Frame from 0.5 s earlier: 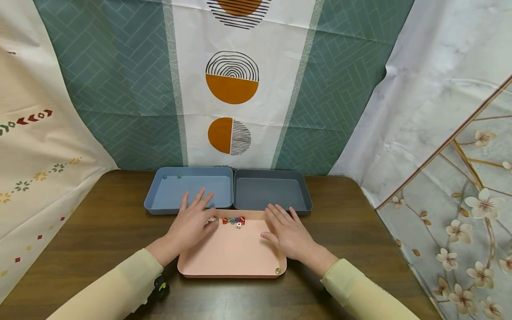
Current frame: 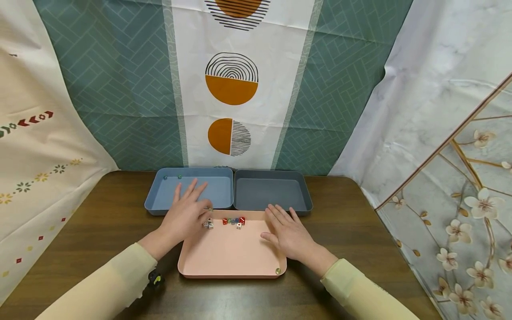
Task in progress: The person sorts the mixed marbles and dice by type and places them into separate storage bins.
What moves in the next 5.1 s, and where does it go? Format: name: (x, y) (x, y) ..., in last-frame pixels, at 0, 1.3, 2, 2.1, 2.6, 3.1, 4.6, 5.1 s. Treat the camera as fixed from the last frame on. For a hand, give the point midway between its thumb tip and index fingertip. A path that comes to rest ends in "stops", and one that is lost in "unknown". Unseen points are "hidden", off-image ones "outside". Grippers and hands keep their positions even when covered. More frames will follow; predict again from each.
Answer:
green glass marble: (211, 211) (198, 189) (192, 181) (192, 181) (187, 179) hidden hidden hidden
left hand: (207, 213) (194, 191) (188, 184) (187, 183) stops

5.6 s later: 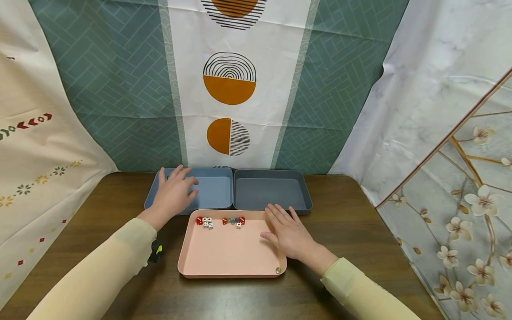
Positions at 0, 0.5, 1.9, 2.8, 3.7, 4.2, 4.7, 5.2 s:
green glass marble: (229, 220) (229, 220) (229, 220) (229, 220) (229, 221) (229, 221) (223, 218) (219, 215)
left hand: (194, 189) (205, 199) (230, 221) (229, 224) (228, 223) (228, 222) (219, 223) (207, 220)

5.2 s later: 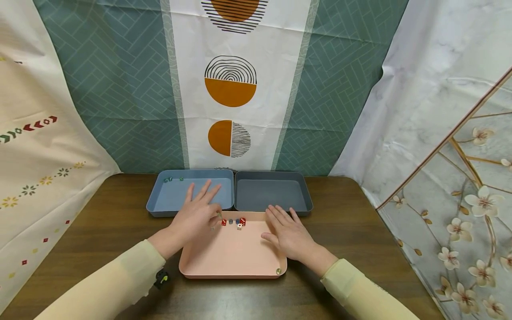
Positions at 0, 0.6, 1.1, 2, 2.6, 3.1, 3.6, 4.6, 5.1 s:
green glass marble: (220, 215) (215, 208) (206, 198) (197, 187) (190, 181) (187, 180) hidden hidden hidden
left hand: (208, 220) (210, 210) (202, 202) (194, 189) (187, 183) (183, 181) (180, 181) stops

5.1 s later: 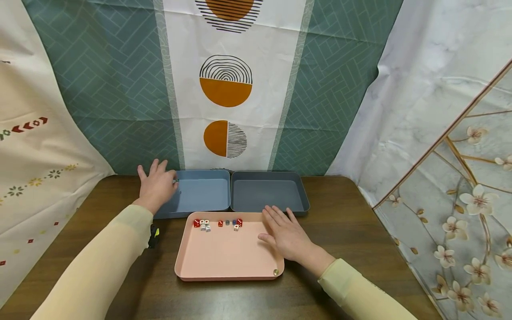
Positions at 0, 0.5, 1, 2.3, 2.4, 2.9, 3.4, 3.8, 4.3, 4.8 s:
left hand: (173, 183) (172, 182) (169, 188) (212, 220) (215, 221) (223, 223) (226, 224) (223, 226) (221, 228) (221, 230)

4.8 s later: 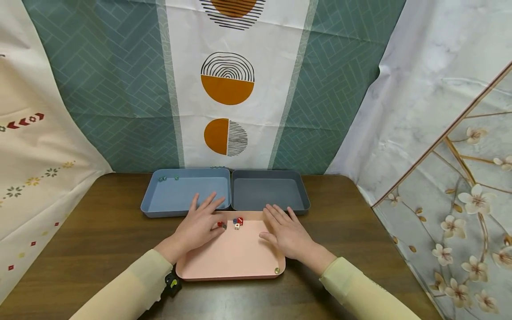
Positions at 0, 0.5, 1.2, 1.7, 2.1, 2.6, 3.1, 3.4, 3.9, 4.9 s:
blue-gray glass marble: (225, 222) (225, 223) (222, 222) (217, 217) (210, 208) (201, 200) (197, 195) (192, 190) (184, 183) (173, 179)
left hand: (222, 229) (224, 227) (219, 222) (213, 218) (206, 211) (197, 202) (192, 197) (188, 193) (179, 186) (169, 181)

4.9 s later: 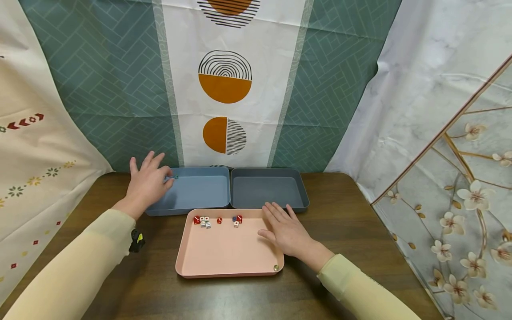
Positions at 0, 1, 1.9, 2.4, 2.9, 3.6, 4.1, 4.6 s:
blue-gray glass marble: (172, 178) (161, 182) (160, 182) (159, 184) hidden hidden hidden hidden
left hand: (168, 179) (158, 184) (157, 184) (156, 184) (155, 184) (158, 180) (173, 179) (189, 185)

